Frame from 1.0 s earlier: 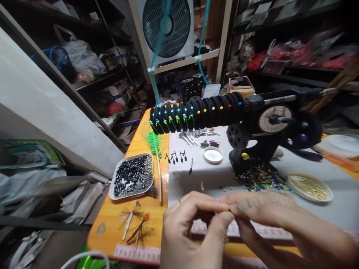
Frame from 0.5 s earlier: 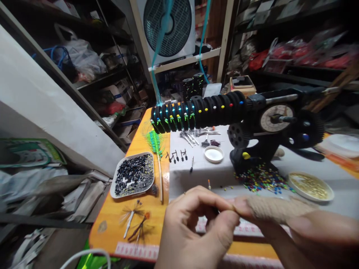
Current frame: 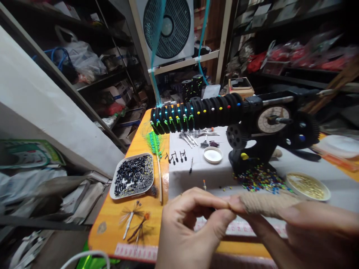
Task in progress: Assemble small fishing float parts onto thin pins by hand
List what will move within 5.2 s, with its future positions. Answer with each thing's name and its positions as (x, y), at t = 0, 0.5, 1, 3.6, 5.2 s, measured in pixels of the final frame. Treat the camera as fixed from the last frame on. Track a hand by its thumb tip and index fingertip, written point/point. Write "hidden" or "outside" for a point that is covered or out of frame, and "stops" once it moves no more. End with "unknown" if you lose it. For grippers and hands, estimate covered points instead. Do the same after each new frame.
thin pin with small float part: (231, 208) (227, 207) (221, 206) (201, 195) (231, 229)
left hand: (233, 208)/(232, 212) (240, 207)/(224, 207) (236, 199)/(216, 204) (197, 194)/(199, 199) (223, 223)/(225, 232)

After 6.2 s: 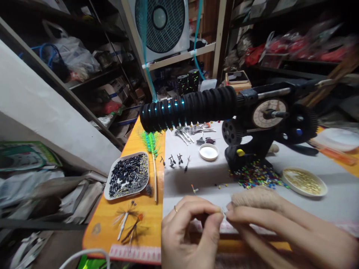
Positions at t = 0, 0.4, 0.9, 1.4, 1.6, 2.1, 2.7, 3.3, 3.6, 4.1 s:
thin pin with small float part: (224, 214) (226, 220) (226, 221) (214, 210) (217, 211) (222, 213) (212, 208) (211, 209) (212, 209) (210, 215)
left hand: (216, 208)/(221, 217) (236, 220)/(229, 224) (229, 225)/(228, 228) (214, 209)/(213, 219) (216, 210)/(215, 220) (216, 213)/(225, 221) (208, 208)/(211, 212) (224, 212)/(208, 211) (224, 214)/(209, 209) (209, 213)/(205, 219)
right hand: (234, 219)/(226, 220) (235, 224)/(224, 225) (220, 219)/(220, 225) (218, 210)/(218, 225) (222, 211)/(220, 220) (227, 217)/(224, 229) (218, 208)/(207, 210) (215, 211)/(207, 205) (206, 217)/(206, 201) (227, 209)/(223, 212)

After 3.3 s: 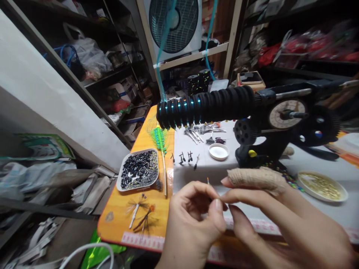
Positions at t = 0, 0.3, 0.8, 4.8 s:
thin pin with small float part: (224, 203) (225, 203) (223, 209) (240, 237)
left hand: (238, 207)/(221, 205) (237, 209)/(223, 203) (221, 208)/(219, 212) unknown
right hand: (227, 206)/(220, 200) (219, 211)/(219, 196) (240, 205)/(236, 207) (230, 219)/(233, 241)

